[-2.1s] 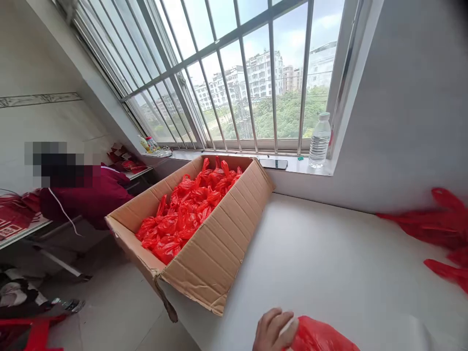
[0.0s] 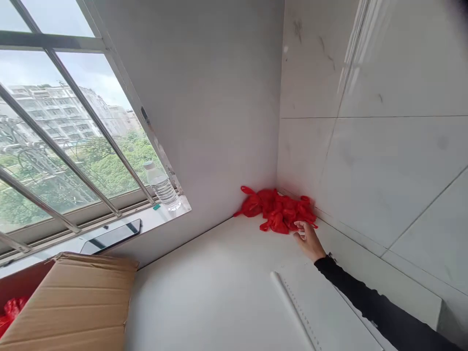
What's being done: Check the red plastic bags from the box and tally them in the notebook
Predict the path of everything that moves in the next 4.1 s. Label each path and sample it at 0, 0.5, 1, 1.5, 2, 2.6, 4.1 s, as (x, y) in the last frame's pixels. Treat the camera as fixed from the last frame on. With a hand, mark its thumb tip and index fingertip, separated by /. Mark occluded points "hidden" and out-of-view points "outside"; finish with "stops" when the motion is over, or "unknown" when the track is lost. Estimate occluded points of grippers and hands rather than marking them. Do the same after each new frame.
red plastic bag: (282, 219) (282, 220) (281, 237) outside outside outside outside
right hand: (292, 229)/(294, 225) (294, 209)/(296, 203) (298, 226)/(294, 225) (281, 345)/(276, 345) (283, 340)/(278, 332) (293, 346)/(283, 332) outside

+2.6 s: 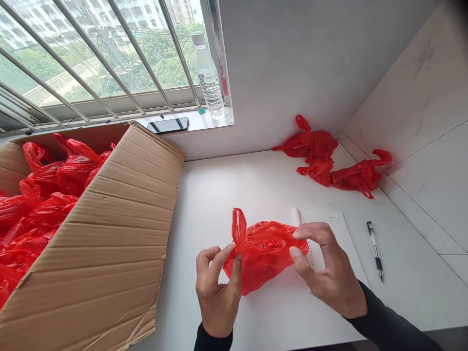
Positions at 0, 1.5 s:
red plastic bag: (263, 255) (261, 287)
left hand: (236, 259)/(235, 247) (233, 271)/(228, 258)
right hand: (294, 247)/(289, 236) (292, 282)/(282, 284)

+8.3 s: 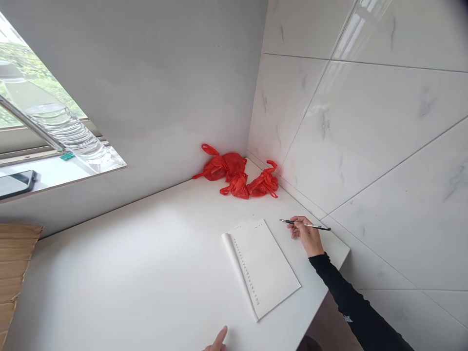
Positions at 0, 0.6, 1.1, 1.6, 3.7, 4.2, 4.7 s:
black and clear pen: (306, 225) (304, 228) (300, 296) (291, 272) hidden (284, 247) (284, 247)
right hand: (293, 218)/(290, 220) (293, 225)/(288, 234) (277, 307)/(274, 305) (278, 288)/(285, 299) unknown

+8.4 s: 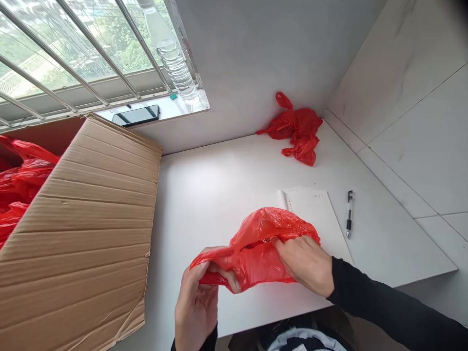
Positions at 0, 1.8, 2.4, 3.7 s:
red plastic bag: (260, 252) hidden (278, 309) (271, 290)

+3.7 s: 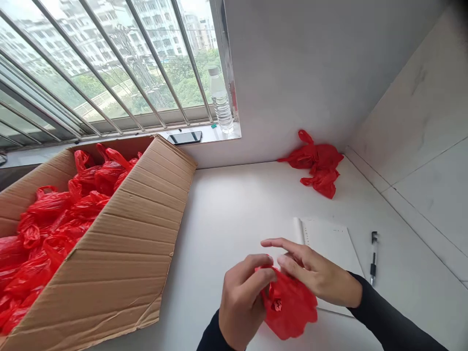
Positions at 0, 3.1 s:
small red plastic bag: (323, 182) (279, 205)
left hand: (269, 280)/(281, 289) (249, 245)/(251, 237)
right hand: (278, 259)/(265, 254) (292, 217)/(285, 205)

